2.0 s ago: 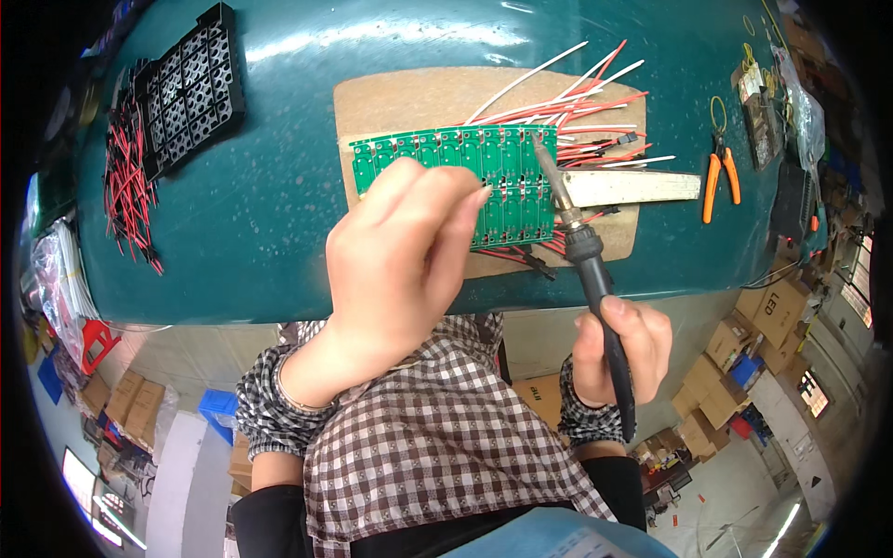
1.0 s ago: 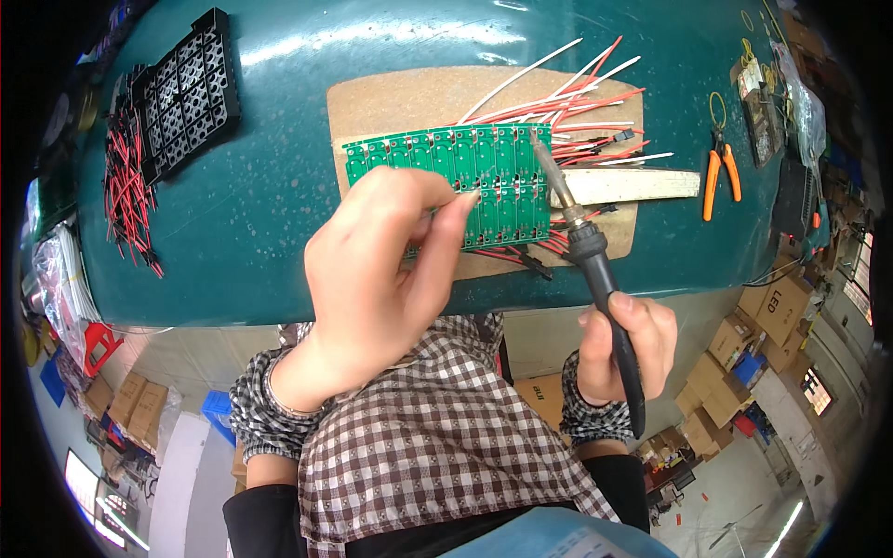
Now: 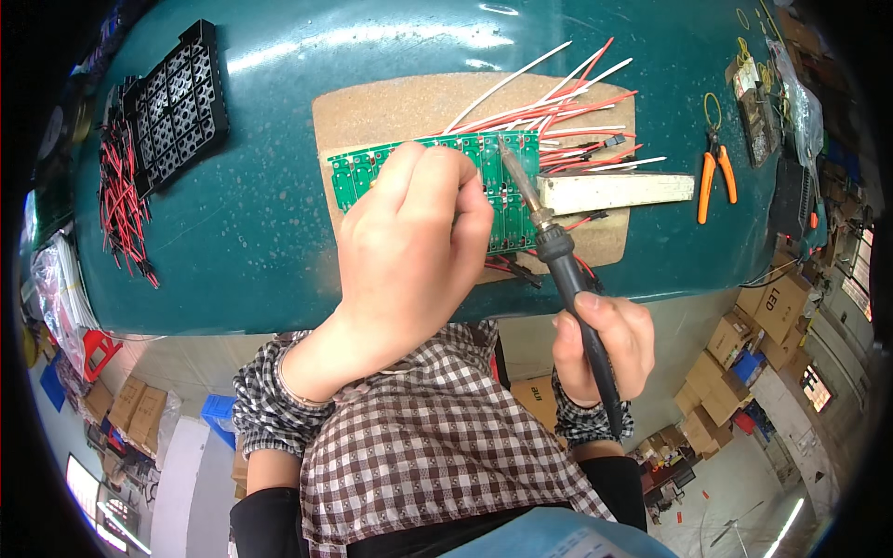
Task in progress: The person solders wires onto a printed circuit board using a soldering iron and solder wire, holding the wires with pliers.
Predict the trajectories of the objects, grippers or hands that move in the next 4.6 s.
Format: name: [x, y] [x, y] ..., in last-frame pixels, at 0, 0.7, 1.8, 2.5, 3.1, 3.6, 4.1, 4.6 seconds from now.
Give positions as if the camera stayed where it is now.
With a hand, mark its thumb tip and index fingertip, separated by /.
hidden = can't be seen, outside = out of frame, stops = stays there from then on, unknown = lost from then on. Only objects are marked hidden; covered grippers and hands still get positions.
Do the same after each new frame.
black-handled soldering iron: [560, 259] [572, 268] [579, 263] [575, 266] [571, 268] [570, 267] [558, 269] [653, 248]
thin silver solder wire: [481, 170] [494, 184] [480, 195] [490, 173] [481, 184] [497, 175] [494, 171] [483, 199]
left hand: [462, 183]/[465, 182] [471, 200]/[462, 201] [456, 200]/[453, 205] [472, 190]/[471, 187] [467, 203]/[464, 201] [479, 195]/[479, 193] [481, 192]/[475, 190] [472, 212]/[465, 210]
right hand: [556, 316]/[582, 293] [567, 324]/[593, 305] [571, 320]/[600, 302] unknown

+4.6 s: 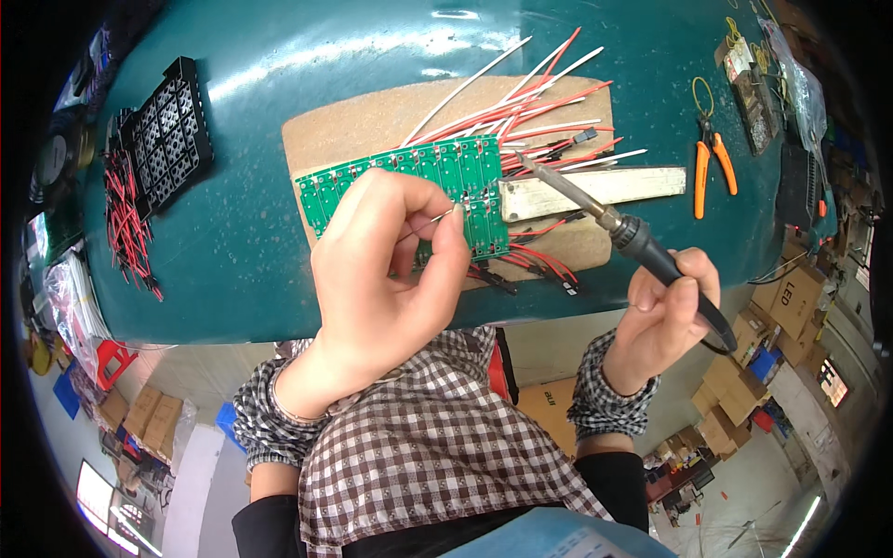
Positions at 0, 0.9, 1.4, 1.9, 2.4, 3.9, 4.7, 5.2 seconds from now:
black-handled soldering iron: [642, 246] [584, 240] [581, 243] [602, 229] [599, 228] [503, 298] [585, 293] [504, 301]
thin silver solder wire: [458, 205] [463, 178] [461, 178] [460, 189] [465, 180] [390, 236] [367, 233] [379, 234]
left hand: [448, 219]/[438, 217] [449, 204]/[448, 197] [447, 196]/[446, 195] [446, 214]/[443, 203] [454, 206]/[449, 199] [383, 248]/[374, 248] [363, 246]/[354, 245] [373, 248]/[365, 247]
right hand: [674, 287]/[678, 256] [592, 288]/[616, 259] [589, 291]/[611, 263] [632, 271]/[640, 243] [624, 269]/[635, 239] [510, 351]/[534, 338] [589, 368]/[622, 338] [505, 356]/[535, 342]

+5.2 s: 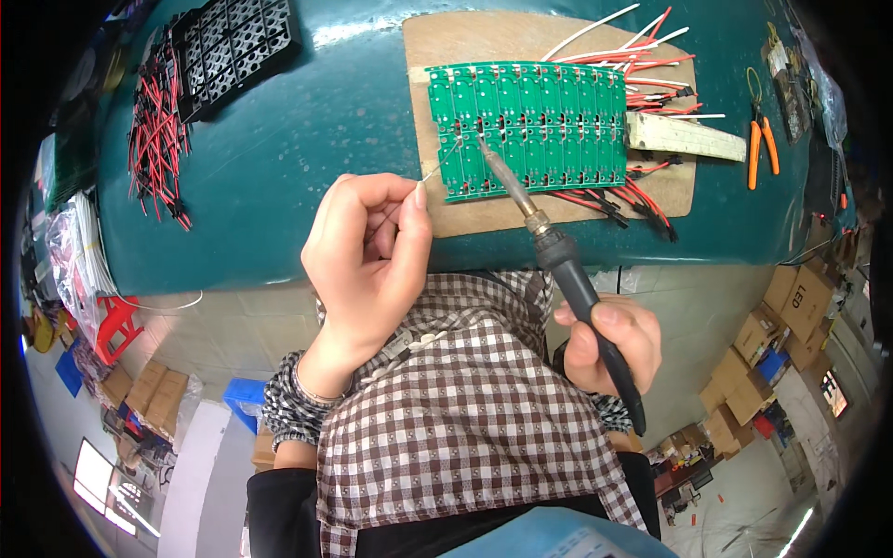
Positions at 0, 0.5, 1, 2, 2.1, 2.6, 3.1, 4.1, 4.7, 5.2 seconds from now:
thin silver solder wire: [424, 179] [437, 179] [450, 179] [431, 185] [434, 185] [437, 204] [451, 175] [466, 181] [471, 170] [478, 163]
left hand: [416, 195]/[408, 193] [430, 196]/[420, 195] [445, 197]/[434, 196] [422, 201]/[413, 201] [422, 201]/[417, 201] [416, 217]/[421, 211] [437, 190]/[430, 192] [444, 197]/[439, 197] [459, 185]/[454, 187] [465, 183]/[458, 182]
right hand: [558, 327]/[600, 310] [550, 315]/[585, 300] [551, 324]/[581, 309] [557, 327]/[587, 309] [554, 325]/[584, 308] [565, 330]/[599, 312] [569, 322]/[602, 306] [568, 328]/[600, 314] [579, 322]/[612, 307] [577, 320]/[609, 304]

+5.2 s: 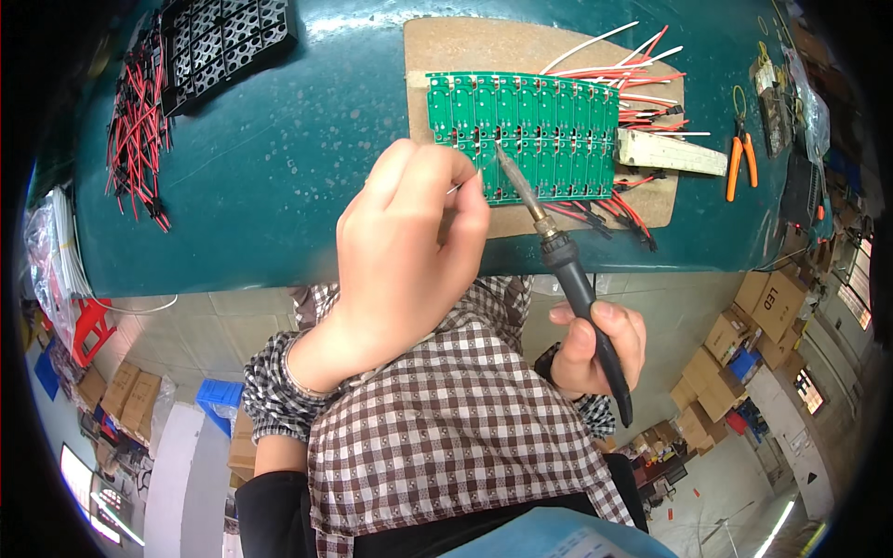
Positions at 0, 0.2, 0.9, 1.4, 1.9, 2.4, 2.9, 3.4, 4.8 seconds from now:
black-handled soldering iron: [565, 264] [573, 272] [580, 276] [581, 264] [571, 263] [574, 271] [585, 275] [588, 263] [600, 268]
thin silver solder wire: [480, 169] [477, 179] [491, 182] [481, 172] [488, 166] [483, 180] [505, 189] [494, 173] [512, 181]
left hand: [465, 188]/[459, 187] [464, 192]/[462, 193] [462, 200]/[461, 193] [470, 185]/[464, 189] [476, 187]/[472, 185] [470, 194]/[470, 193] [468, 200]/[468, 204] [482, 188]/[480, 189] [498, 195]/[499, 195]
right hand: [567, 321]/[599, 306] [572, 328]/[605, 315] [578, 332]/[608, 318] [582, 322]/[612, 308] [571, 317]/[602, 302] [577, 329]/[607, 312] [580, 328]/[613, 315] [591, 323]/[620, 305] [600, 330]/[627, 306]

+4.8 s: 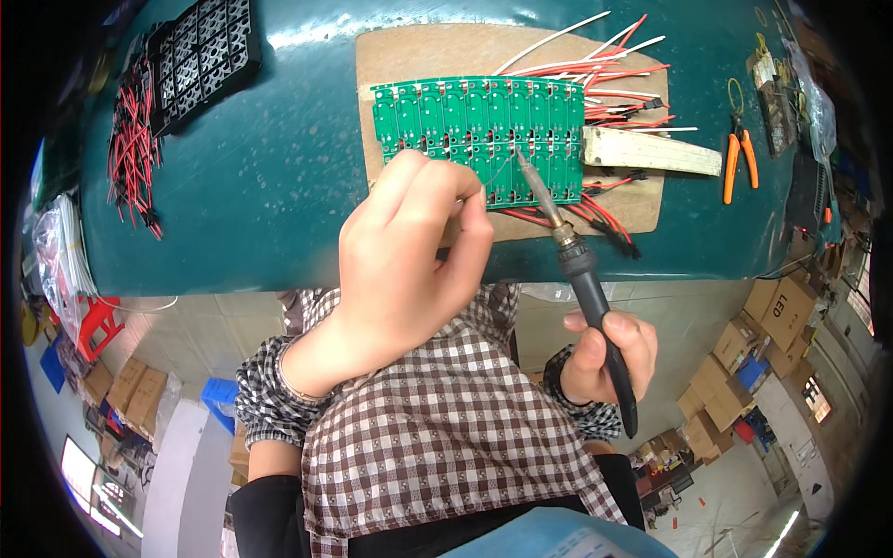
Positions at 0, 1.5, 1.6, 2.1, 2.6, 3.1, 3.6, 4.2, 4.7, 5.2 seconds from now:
black-handled soldering iron: [582, 273] [594, 274] [598, 273] [577, 276] [578, 278] [587, 269] [579, 269] [576, 274] [603, 271] [586, 268]
thin silver solder wire: [486, 184] [497, 200] [489, 189] [486, 183] [492, 192] [491, 177] [496, 172] [503, 179] [507, 181] [507, 171]
left hand: [472, 199]/[471, 199] [470, 206]/[463, 210] [477, 198]/[471, 198] [469, 204]/[470, 197] [461, 205]/[462, 205] [476, 198]/[477, 191] [479, 186]/[480, 185] [479, 198]/[485, 196] [491, 197]/[490, 194] [488, 185]/[493, 185]
right hand: [582, 338]/[611, 313] [591, 336]/[621, 322] [595, 335]/[625, 321] [585, 342]/[610, 313] [578, 333]/[610, 320] [592, 335]/[619, 309] [581, 327]/[612, 309] [583, 338]/[608, 309] [597, 330]/[629, 318] [584, 322]/[615, 310]

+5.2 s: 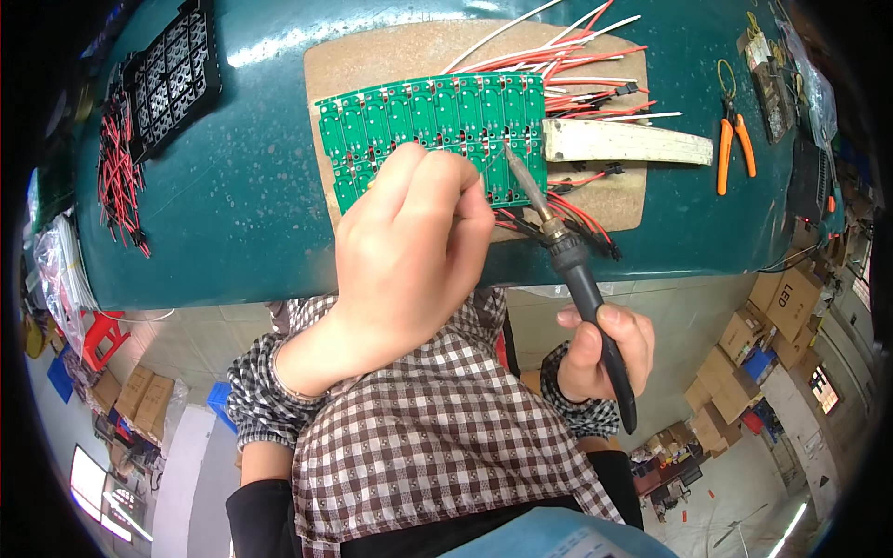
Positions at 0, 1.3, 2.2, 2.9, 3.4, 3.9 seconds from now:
black-handled soldering iron: [573, 268] [592, 276] [579, 265] [584, 275] [575, 276] [702, 213]
thin silver solder wire: [484, 173] [494, 189] [495, 165] [500, 179] [502, 171] [482, 191]
left hand: [466, 188]/[470, 189] [481, 200]/[477, 201] [483, 185]/[476, 184] [481, 197]/[480, 195] [488, 190]/[481, 189] [487, 201]/[488, 164]
right hand: [573, 324]/[604, 312] [591, 337]/[620, 321] [587, 329]/[611, 303] [582, 335]/[612, 320] [584, 338]/[607, 312] [627, 293]/[663, 280]

